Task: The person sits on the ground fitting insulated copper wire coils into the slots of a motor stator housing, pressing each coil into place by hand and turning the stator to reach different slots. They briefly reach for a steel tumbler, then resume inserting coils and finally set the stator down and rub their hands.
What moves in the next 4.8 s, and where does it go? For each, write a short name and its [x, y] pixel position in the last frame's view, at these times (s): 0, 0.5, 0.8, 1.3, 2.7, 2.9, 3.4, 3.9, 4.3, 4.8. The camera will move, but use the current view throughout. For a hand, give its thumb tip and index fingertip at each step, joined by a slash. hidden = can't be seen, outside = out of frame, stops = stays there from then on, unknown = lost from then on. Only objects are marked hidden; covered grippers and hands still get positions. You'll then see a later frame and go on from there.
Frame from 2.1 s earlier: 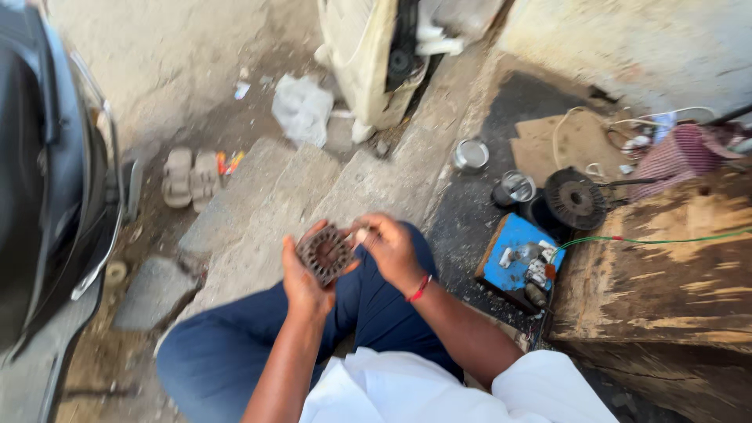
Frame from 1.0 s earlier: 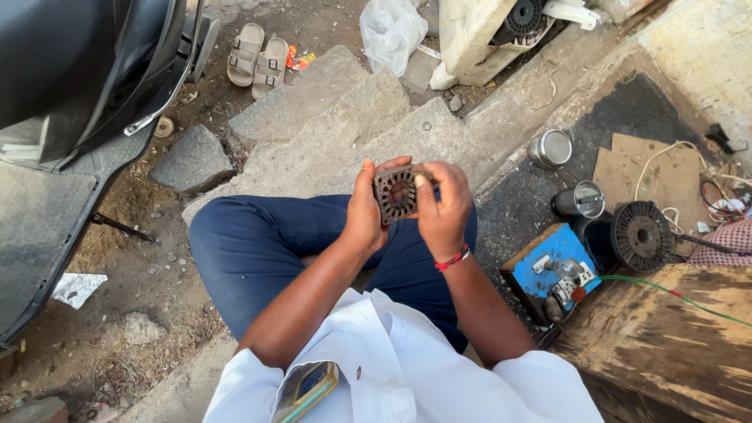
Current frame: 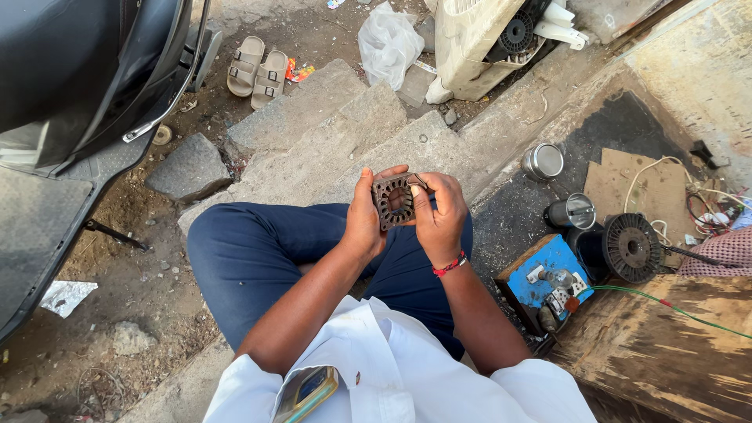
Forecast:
square slotted metal stator core: [396, 201] [398, 201] [396, 200] [369, 198] [360, 195] [361, 193] [359, 194] [356, 190] stops
small folded brown sandpaper piece: [419, 182] [428, 179] [427, 182] [397, 185] [389, 181] [390, 180] [390, 175] [388, 174] [379, 178] [372, 180]
left hand: [363, 170]/[405, 168] [364, 170]/[406, 168] [362, 170]/[405, 170] [339, 170]/[379, 168] [329, 169]/[370, 163] [330, 168]/[371, 163] [327, 168]/[367, 162] [324, 166]/[364, 159] stops
right hand: [416, 188]/[419, 179] [422, 185]/[426, 178] [426, 186]/[431, 176] [396, 188]/[400, 178] [389, 183]/[392, 173] [388, 185]/[391, 174] [385, 181]/[389, 170] [386, 179]/[389, 167] [376, 185]/[381, 168] [373, 184]/[374, 172]

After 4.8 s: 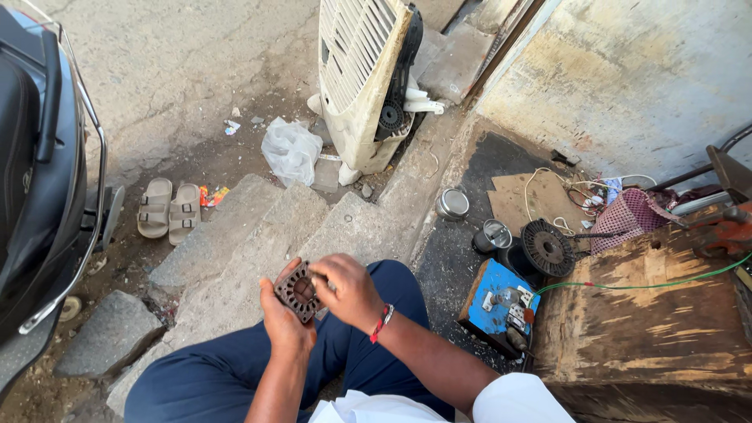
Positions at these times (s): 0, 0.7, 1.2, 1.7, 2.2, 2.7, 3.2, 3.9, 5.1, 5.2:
square slotted metal stator core: [301, 291] [299, 290] [299, 291] [302, 290] [304, 292] [308, 292] [258, 321] [263, 319] [233, 325] [231, 326]
small folded brown sandpaper piece: [315, 274] [315, 271] [319, 269] [325, 261] [333, 259] [334, 263] [277, 292] [283, 292] [254, 293] [252, 292]
round shallow steel container: [452, 204] [452, 204] [452, 204] [452, 204] [452, 204] [452, 204] [454, 199] [451, 201] [575, 61] [578, 67]
left hand: [263, 282]/[298, 260] [259, 281]/[296, 259] [258, 283]/[294, 260] [261, 280]/[298, 258] [263, 267]/[311, 255] [272, 263]/[326, 265] [219, 295]/[272, 290] [226, 293]/[277, 290] [190, 289]/[250, 282] [184, 295]/[248, 283]
right hand: [317, 277]/[315, 265] [314, 276]/[315, 264] [317, 277]/[317, 263] [323, 269]/[323, 256] [335, 268]/[333, 250] [342, 276]/[332, 246] [440, 193]/[477, 183] [428, 206]/[463, 185] [548, 33]/[571, 19] unknown

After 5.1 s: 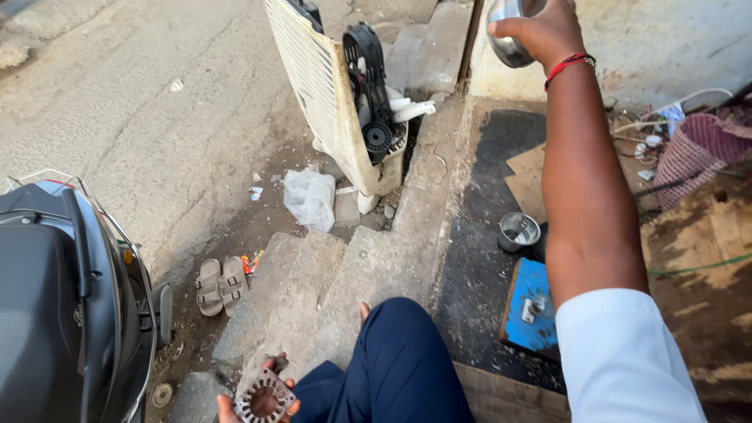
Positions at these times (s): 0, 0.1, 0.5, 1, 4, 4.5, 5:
square slotted metal stator core: [264, 401] [260, 404] [256, 410] [280, 369] [291, 342] [318, 344] [352, 315]
small folded brown sandpaper piece: [278, 363] [274, 364] [272, 364] [296, 332] [304, 322] [331, 317] hidden
round shallow steel container: [512, 32] [520, 36] [550, 51] [530, 54] hidden hidden hidden
left hand: [217, 377]/[273, 352] [210, 385]/[269, 356] [202, 394]/[263, 360] [236, 353]/[289, 325] [268, 313]/[302, 312] [285, 310]/[319, 302] [314, 307]/[354, 290]

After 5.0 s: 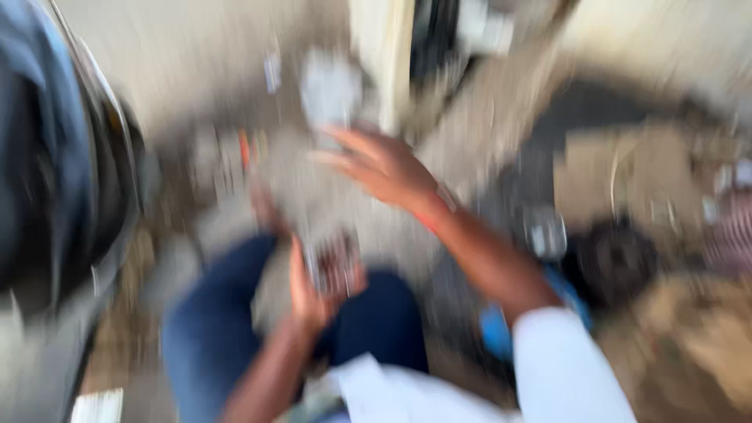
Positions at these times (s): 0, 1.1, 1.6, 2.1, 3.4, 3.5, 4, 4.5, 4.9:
square slotted metal stator core: [333, 263] [433, 303] [450, 330] [440, 332] stops
small folded brown sandpaper piece: hidden hidden [502, 322] [475, 332] [458, 334] [469, 332] stops
left hand: [295, 245]/[342, 238] [415, 265]/[458, 283] [439, 287]/[478, 310] [433, 290]/[467, 315] [428, 294]/[460, 314] stops
right hand: [344, 171]/[331, 138] [458, 286]/[458, 261] [504, 324]/[501, 309] [479, 337]/[475, 328] [461, 331]/[462, 326] stops

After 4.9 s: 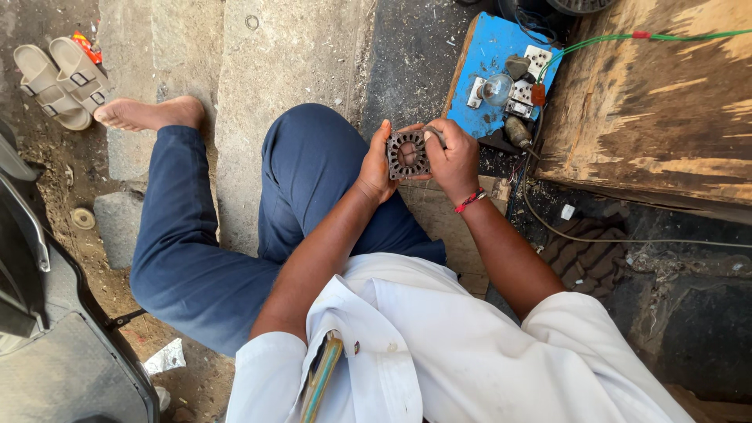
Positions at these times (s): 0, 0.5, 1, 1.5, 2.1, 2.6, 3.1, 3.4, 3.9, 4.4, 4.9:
right hand: [426, 135]/[426, 130] [427, 133]/[427, 128] [431, 135]/[429, 130] [426, 142]/[424, 137] [430, 142]/[428, 138] stops

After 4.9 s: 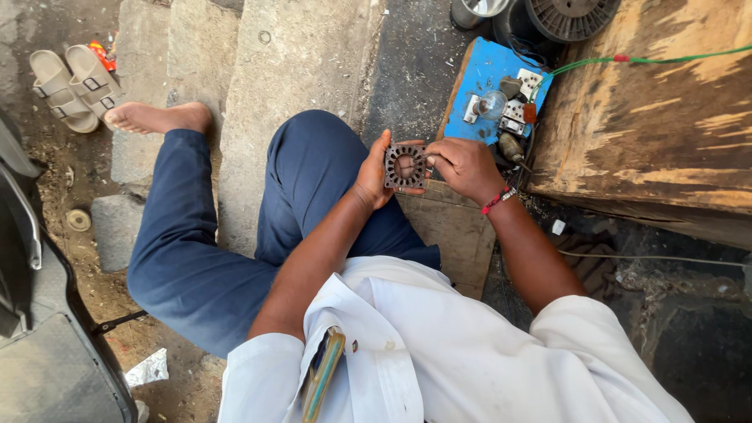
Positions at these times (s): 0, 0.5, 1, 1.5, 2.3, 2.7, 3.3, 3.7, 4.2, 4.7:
small folded brown sandpaper piece: [431, 155] [428, 150] [430, 149] [443, 146] [445, 148] [439, 147] [436, 147] [439, 139] [434, 146] [440, 136]
right hand: [430, 155]/[427, 150] [428, 154]/[426, 148] [431, 151]/[426, 148] [445, 144]/[437, 133] [446, 144]/[439, 141] [437, 150]/[432, 145] [431, 150]/[429, 146] [438, 143]/[434, 138] [435, 147]/[433, 144] [433, 140]/[435, 137]

